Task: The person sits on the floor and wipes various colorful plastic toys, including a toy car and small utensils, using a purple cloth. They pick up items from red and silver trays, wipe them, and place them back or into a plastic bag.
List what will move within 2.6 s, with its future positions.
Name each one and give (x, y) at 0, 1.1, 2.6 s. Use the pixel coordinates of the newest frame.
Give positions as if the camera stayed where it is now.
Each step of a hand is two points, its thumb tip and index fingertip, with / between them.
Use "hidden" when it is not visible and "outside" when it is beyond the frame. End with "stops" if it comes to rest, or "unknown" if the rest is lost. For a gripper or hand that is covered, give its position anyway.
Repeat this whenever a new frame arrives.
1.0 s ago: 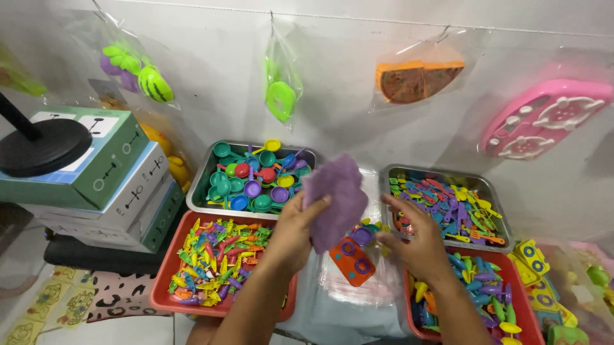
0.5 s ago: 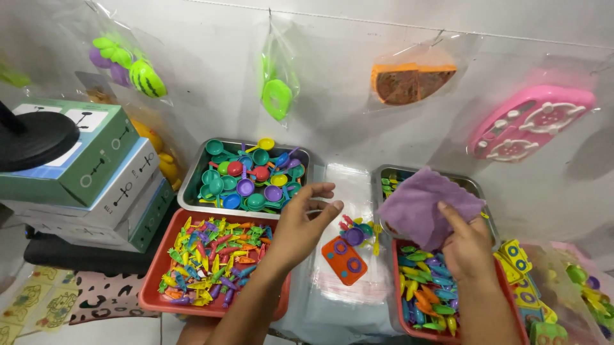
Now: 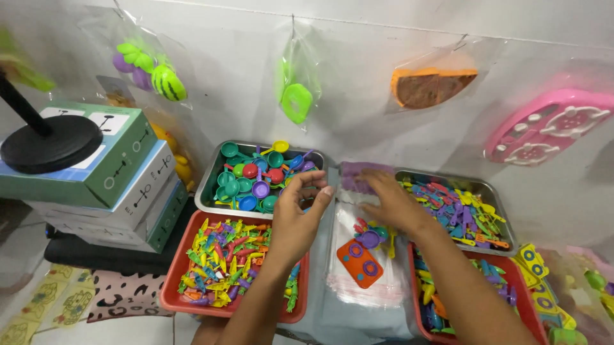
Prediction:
clear plastic bag with orange toy stove and utensils: (365, 256) (365, 251) (374, 246)
left hand: (332, 192)/(326, 175) (341, 254)/(342, 256) (347, 270)/(346, 271)
right hand: (364, 209)/(359, 179) (347, 294)/(347, 278) (359, 290)/(361, 289)

